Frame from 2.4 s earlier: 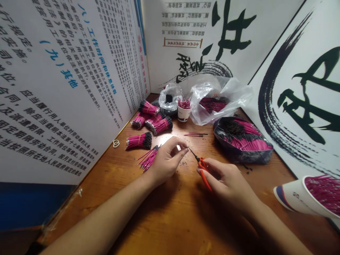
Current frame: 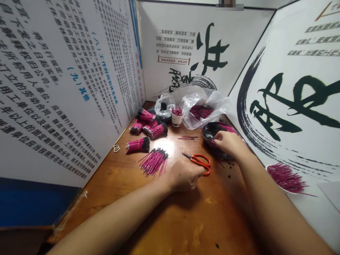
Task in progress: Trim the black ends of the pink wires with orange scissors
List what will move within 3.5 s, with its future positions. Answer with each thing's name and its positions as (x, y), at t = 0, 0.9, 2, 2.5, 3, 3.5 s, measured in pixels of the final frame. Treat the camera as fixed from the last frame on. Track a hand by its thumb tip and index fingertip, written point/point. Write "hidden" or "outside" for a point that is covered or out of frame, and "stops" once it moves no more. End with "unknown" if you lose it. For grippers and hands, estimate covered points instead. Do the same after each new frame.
left hand: (197, 176)/(198, 178) (203, 193)/(202, 192) stops
right hand: (215, 141)/(215, 141) (206, 140)/(208, 137) (210, 139)/(213, 139) (214, 139)/(219, 138) (208, 139)/(209, 136) (210, 142)/(212, 138)

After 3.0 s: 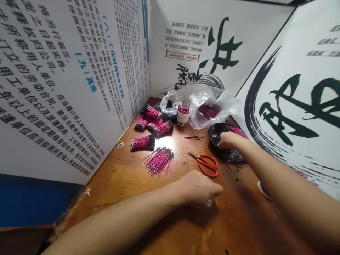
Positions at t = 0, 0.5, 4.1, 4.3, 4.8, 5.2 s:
left hand: (212, 198)/(210, 197) (212, 198)/(211, 197) (215, 172)/(212, 169) (210, 167)/(204, 165) (201, 165)/(197, 171) (192, 150)/(186, 159)
right hand: (214, 139)/(216, 136) (216, 143)/(219, 139) (188, 165)/(186, 163) (191, 169)/(191, 168) (190, 172)/(191, 162) (205, 164)/(205, 165)

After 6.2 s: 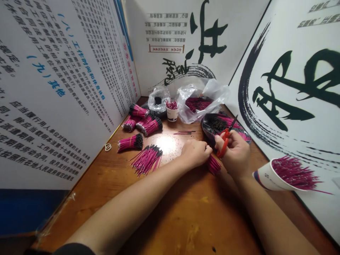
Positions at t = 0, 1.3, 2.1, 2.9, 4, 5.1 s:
orange-handled scissors: (225, 139) (205, 150) (194, 159) (185, 161) (181, 162) (181, 163)
handful of black-tipped pink wires: (214, 164) (199, 156) stops
pink wire with black end: hidden hidden (181, 163) (169, 157) (166, 148) (165, 148)
left hand: (209, 147)/(206, 154) (195, 163)/(196, 163) (175, 161)/(173, 164) (171, 157)/(169, 159) (169, 150)/(170, 149) (168, 149)/(170, 149)
right hand: (215, 137)/(220, 142) (195, 149)/(202, 152) (187, 158)/(193, 164) (181, 162)/(184, 165) (180, 165)/(187, 172) (180, 166)/(186, 173)

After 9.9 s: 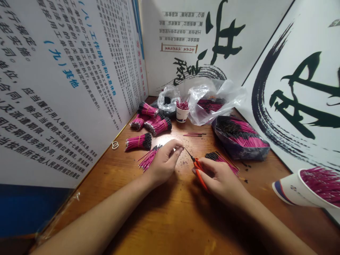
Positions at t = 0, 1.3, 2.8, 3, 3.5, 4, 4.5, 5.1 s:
orange-handled scissors: (197, 166) (197, 166) (215, 153) (210, 160) (206, 170) (205, 171) (198, 165) (196, 165)
pink wire with black end: (179, 149) (179, 149) (161, 152) hidden hidden hidden hidden hidden
pink wire with black end: hidden hidden hidden hidden hidden (197, 168) (176, 153) (177, 148)
left hand: (182, 149)/(184, 152) (182, 149)/(184, 151) (162, 148)/(160, 150) (161, 146)/(161, 146) (173, 151)/(173, 155) (197, 167)/(195, 170) (182, 154)/(179, 156) (182, 149)/(181, 150)
right hand: (195, 170)/(203, 179) (195, 171)/(204, 179) (215, 160)/(219, 163) (213, 164)/(217, 168) (210, 175)/(211, 177) (200, 172)/(202, 173) (195, 169)/(197, 172) (194, 169)/(198, 175)

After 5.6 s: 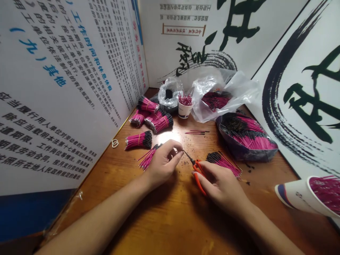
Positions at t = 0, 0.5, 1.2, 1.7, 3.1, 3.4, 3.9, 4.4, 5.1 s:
right hand: (196, 173)/(196, 175) (197, 172)/(197, 175) (196, 173)/(197, 176) (197, 172)/(201, 179) (197, 173)/(202, 180) (198, 173)/(202, 180) (198, 173)/(200, 178) stops

